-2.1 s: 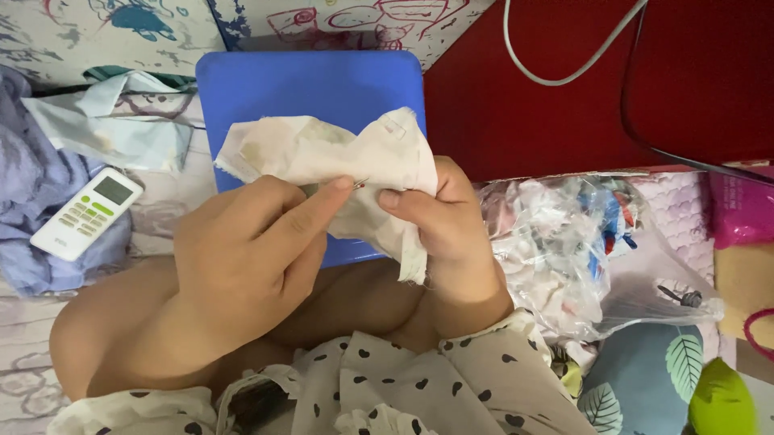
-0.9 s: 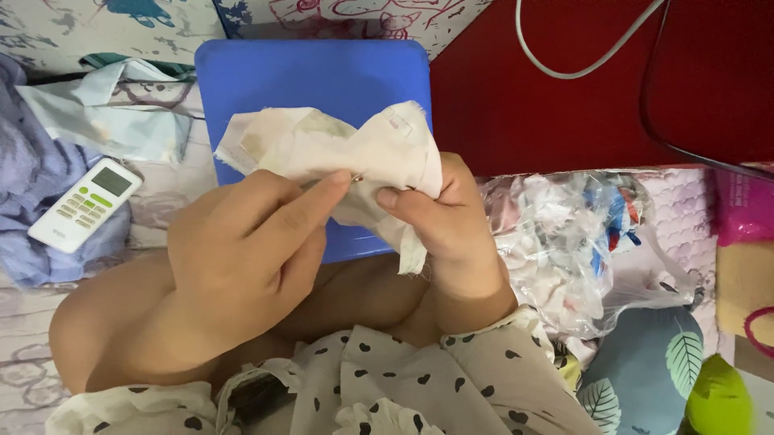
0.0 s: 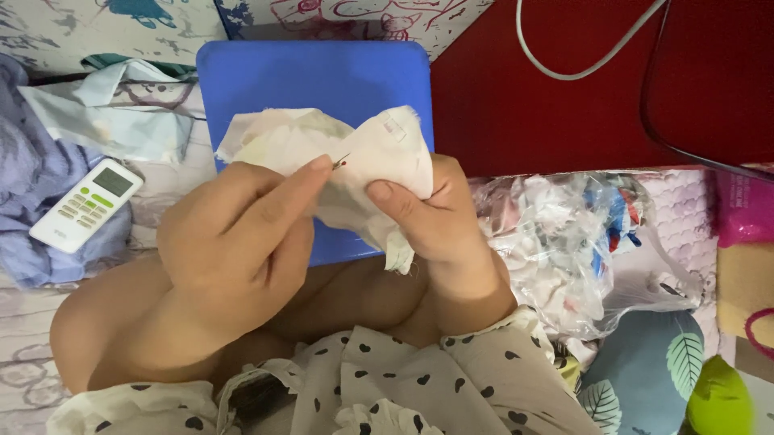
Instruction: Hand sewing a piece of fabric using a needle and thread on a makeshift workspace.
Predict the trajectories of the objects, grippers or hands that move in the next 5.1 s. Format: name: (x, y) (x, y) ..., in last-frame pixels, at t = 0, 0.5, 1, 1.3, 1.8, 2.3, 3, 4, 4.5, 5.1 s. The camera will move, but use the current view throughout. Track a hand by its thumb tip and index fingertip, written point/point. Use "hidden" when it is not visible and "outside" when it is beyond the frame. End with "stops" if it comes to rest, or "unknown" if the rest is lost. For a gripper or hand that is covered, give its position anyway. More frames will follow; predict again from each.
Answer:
pale patterned fabric scrap: (348, 163) (341, 154) (327, 155) (345, 178) (353, 154) (351, 151) (351, 152) (345, 154) stops
needle-tipped sewing tool with cream handle: (335, 166) (347, 174) (294, 134) (330, 156) (357, 172) (354, 167) (350, 169) (352, 171) (349, 175) (347, 167)
left hand: (270, 189)/(319, 168) (288, 192)/(337, 175) (260, 155)/(284, 137) (294, 171)/(319, 157) (294, 189)/(345, 172) (292, 183)/(342, 165) (290, 185)/(339, 168) (295, 182)/(340, 172) (290, 195)/(336, 178) (289, 186)/(335, 171)
right hand: (375, 186)/(372, 192) (373, 190)/(370, 185) (369, 170)/(368, 180) (366, 163)/(361, 155) (392, 165)/(387, 162) (389, 172)/(382, 165) (388, 174)/(382, 163) (375, 185)/(375, 165) (382, 182)/(381, 156) (378, 185)/(378, 155)

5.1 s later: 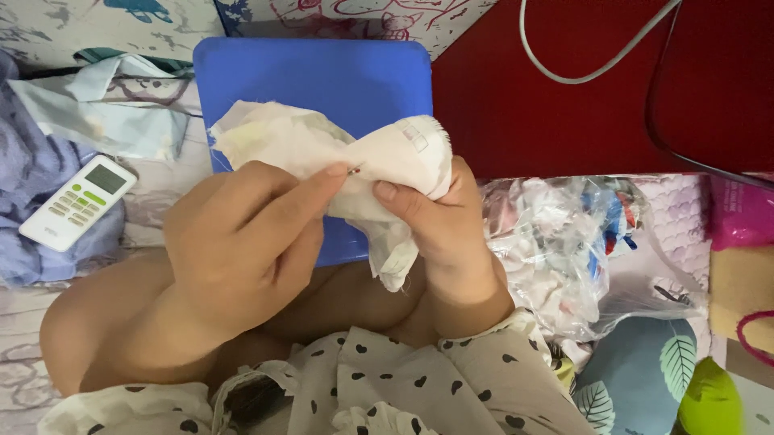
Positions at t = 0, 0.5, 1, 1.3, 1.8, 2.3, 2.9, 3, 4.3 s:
needle-tipped sewing tool with cream handle: (350, 170) (349, 174) (339, 176) (347, 172) (339, 134) (324, 148) (349, 175) (350, 175) (348, 168)
left hand: (290, 189)/(338, 174) (288, 191)/(335, 176) (281, 190)/(328, 179) (285, 186)/(332, 173) (301, 155)/(330, 134) (302, 169)/(319, 147) (309, 191)/(340, 177) (306, 194)/(341, 177) (304, 187)/(337, 174)
right hand: (380, 188)/(380, 157) (383, 185)/(383, 156) (382, 185)/(386, 151) (382, 185)/(385, 154) (388, 163)/(387, 163) (373, 157)/(382, 157) (376, 169)/(375, 166) (373, 172)/(373, 167) (371, 175)/(371, 173)

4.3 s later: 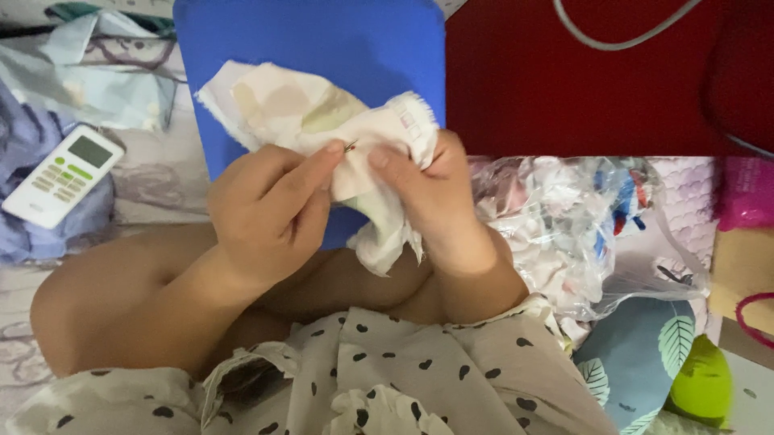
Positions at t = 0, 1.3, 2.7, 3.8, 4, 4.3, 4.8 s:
pale patterned fabric scrap: (339, 132) (327, 119) (325, 127) stops
needle-tipped sewing tool with cream handle: (348, 146) (361, 151) (297, 124) (349, 149) (350, 147) (344, 140) (334, 149)
left hand: (301, 166)/(337, 153) (303, 169)/(353, 152) (255, 140)/(283, 132) (287, 168)/(339, 152) (286, 165)/(341, 147) (285, 156)/(332, 148) (265, 168)/(322, 153)
right hand: (374, 154)/(374, 151) (379, 150)/(381, 124) (371, 151)/(374, 121) (379, 148)/(382, 119) (378, 149)/(379, 121) stops

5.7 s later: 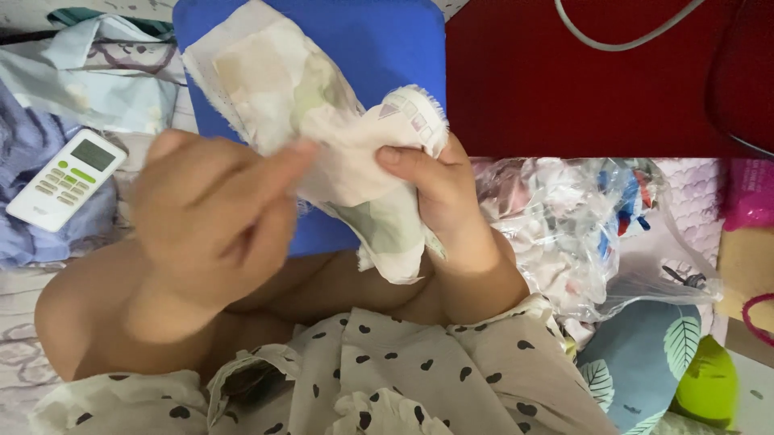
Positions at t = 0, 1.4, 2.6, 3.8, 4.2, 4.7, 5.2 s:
needle-tipped sewing tool with cream handle: (319, 145) (335, 150) (348, 152) (336, 147) (344, 145) (255, 113) (338, 142)
left hand: (261, 166)/(305, 154) (276, 169)/(322, 155) (282, 167)/(339, 156) (271, 168)/(325, 149) (279, 161)/(337, 148) (224, 144)/(244, 116) (275, 164)/(329, 148)
right hand: (381, 156)/(382, 121) (366, 164)/(373, 135) (369, 157)/(374, 137) (375, 154)/(378, 128) (375, 155)/(376, 126) (370, 161)/(374, 132) (374, 161)/(375, 133)

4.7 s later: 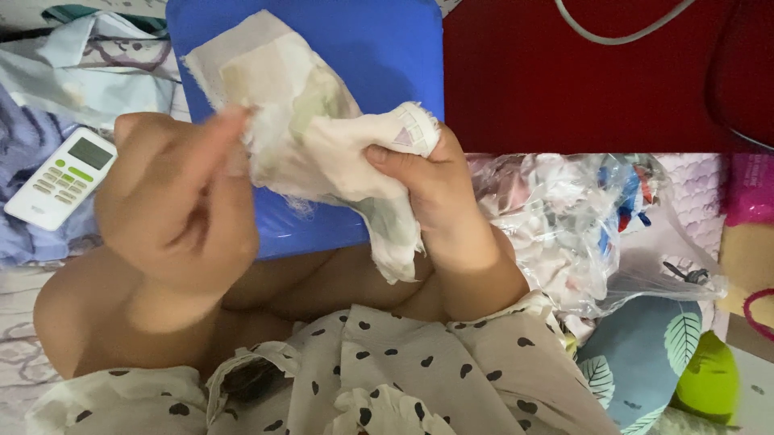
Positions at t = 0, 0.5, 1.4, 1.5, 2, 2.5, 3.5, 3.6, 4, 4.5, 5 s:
pale patterned fabric scrap: (327, 135) (332, 128) (333, 127) (332, 126) (337, 132) (336, 131) (335, 136) (334, 136) (333, 136) (317, 165) (342, 130)
needle-tipped sewing tool with cream handle: (250, 111) (334, 140) (336, 142) (336, 137) (328, 142) (328, 139) (324, 147) (323, 147) (324, 147) (145, 95) (212, 91)
left hand: (220, 142)/(239, 114) (271, 162)/(326, 146) (269, 162)/(325, 145) (278, 151)/(325, 144) (270, 159)/(318, 146) (265, 157)/(316, 142) (256, 166)/(313, 147) (255, 167)/(311, 148) (258, 167)/(311, 147) (175, 69)/(141, 14) (227, 85)/(212, 92)
right hand: (367, 158)/(371, 130) (371, 159)/(373, 131) (374, 154)/(366, 129) (369, 159)/(371, 132) (375, 159)/(374, 134) (373, 159)/(372, 136) (366, 165)/(354, 131) (366, 165)/(357, 131) (367, 168)/(366, 141) (356, 187)/(353, 170) (394, 149)/(381, 118)

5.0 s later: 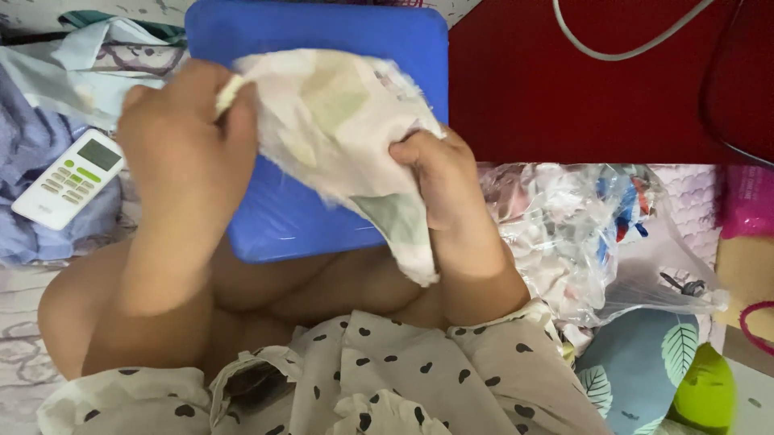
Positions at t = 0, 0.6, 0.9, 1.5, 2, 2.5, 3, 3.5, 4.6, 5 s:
pale patterned fabric scrap: (351, 135) (358, 166) (360, 156) (356, 154) (352, 162) (350, 150) (349, 163) (349, 164) (344, 171) (351, 161)
needle-tipped sewing tool with cream handle: (227, 94) (335, 152) (359, 167) (356, 165) (334, 159) (353, 161) (329, 153) (345, 149) (343, 157) (342, 160)
left hand: (242, 88)/(227, 95) (298, 180)/(321, 145) (308, 176)/(351, 164) (304, 173)/(349, 162) (283, 174)/(324, 162) (296, 167)/(347, 160) (288, 166)/(320, 160) (284, 159)/(338, 152) (222, 134)/(217, 98) (292, 166)/(334, 161)
right hand: (401, 154)/(388, 125) (381, 169)/(378, 147) (381, 171)/(373, 149) (378, 170)/(366, 149) (374, 173)/(370, 150) (377, 173)/(367, 147) (377, 177)/(374, 151) (373, 181)/(372, 153) (374, 180)/(374, 154) (381, 175)/(377, 144)

